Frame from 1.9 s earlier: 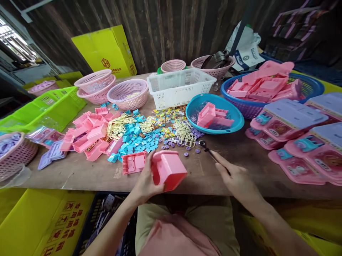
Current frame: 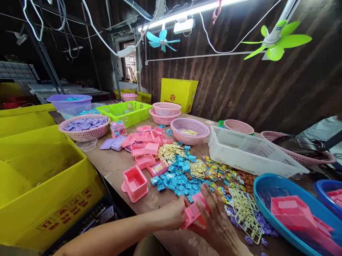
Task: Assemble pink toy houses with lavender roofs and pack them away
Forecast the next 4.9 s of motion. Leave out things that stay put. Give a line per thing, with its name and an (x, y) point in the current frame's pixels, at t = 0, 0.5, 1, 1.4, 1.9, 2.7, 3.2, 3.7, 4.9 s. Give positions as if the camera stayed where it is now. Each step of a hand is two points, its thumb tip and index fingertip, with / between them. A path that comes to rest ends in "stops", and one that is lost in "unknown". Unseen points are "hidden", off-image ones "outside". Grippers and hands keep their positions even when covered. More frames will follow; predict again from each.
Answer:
pink house half with moulded door: (196, 212) (219, 221) (227, 255) outside outside outside outside outside outside
plain pink house half: hidden (151, 151) (168, 184) (190, 225) (197, 226) (218, 255) outside outside outside
left hand: (186, 216)/(188, 209) (162, 151)/(163, 149) unknown
right hand: (190, 215)/(191, 203) (209, 222)/(226, 199) outside/(236, 229) outside/(237, 232) outside/(232, 238) outside/(250, 238) outside/(252, 245) outside/(250, 245) outside/(237, 242)

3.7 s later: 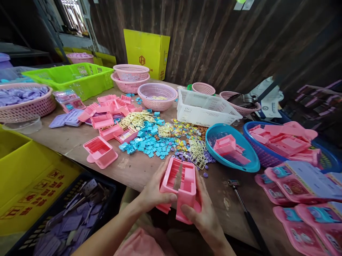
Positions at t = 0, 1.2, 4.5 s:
pink house half with moulded door: (187, 191) (189, 191) (188, 213)
plain pink house half: (170, 182) (171, 185) (189, 189)
left hand: (176, 199)/(172, 157) (176, 191)/(173, 156) (178, 237)/(172, 176)
right hand: (182, 203)/(194, 169) (185, 198)/(186, 169) (205, 225)/(201, 181)

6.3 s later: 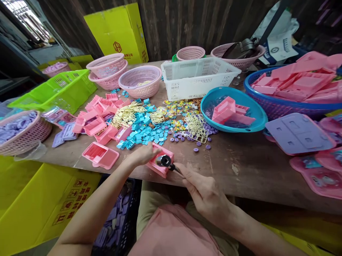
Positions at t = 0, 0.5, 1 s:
small hammer with black handle: (184, 176) (202, 166) (183, 168)
pink house half with moulded door: (159, 164) (150, 168) (153, 165)
plain pink house half: (162, 154) (154, 156) (152, 155)
left hand: (160, 150)/(153, 151) (157, 161)/(167, 152) (150, 173)/(151, 140)
right hand: (184, 179)/(171, 163) (202, 167)/(194, 154) (181, 169)/(170, 154)

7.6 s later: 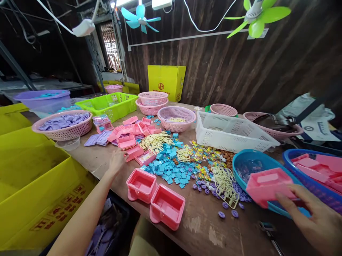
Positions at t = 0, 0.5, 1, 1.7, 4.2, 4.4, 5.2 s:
pink house half with moulded door: (270, 186) (245, 240) (262, 250) (253, 251) outside outside outside
plain pink house half: (133, 153) (165, 167) (220, 228) (199, 240) hidden (223, 241) (239, 244)
left hand: (128, 155)/(129, 157) (155, 175)/(156, 177) (203, 241)/(218, 250) (197, 220)/(204, 207) unknown
right hand: (276, 191)/(273, 189) outside outside outside/(284, 234) outside/(230, 221) (245, 253)/(234, 220) outside/(244, 223)

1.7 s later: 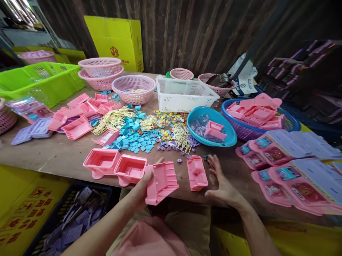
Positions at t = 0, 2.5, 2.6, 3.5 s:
pink house half with moulded door: (197, 173) (189, 178) (190, 176) (198, 177)
plain pink house half: (161, 182) hidden (177, 175) (187, 172)
right hand: (202, 191)/(214, 156) (185, 178)/(182, 161) (187, 175)/(184, 159) (196, 173)/(191, 158)

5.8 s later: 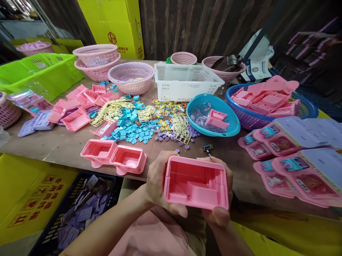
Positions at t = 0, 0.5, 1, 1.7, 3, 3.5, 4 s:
small hammer with black handle: (211, 155) (211, 155) (228, 179) (221, 179) (207, 161) (241, 165) (240, 172)
pink house half with moulded door: (196, 195) (183, 176) (180, 170) (181, 170) (175, 164) (180, 174) (175, 162)
plain pink house half: (196, 171) (187, 159) (183, 158) (184, 159) (175, 155) (180, 160) (183, 152)
left hand: (188, 219)/(177, 154) (180, 155)/(178, 154) (182, 156)/(172, 142) (181, 155)/(172, 143) (178, 170)/(169, 139) (174, 179)/(162, 141) (166, 154)/(174, 154)

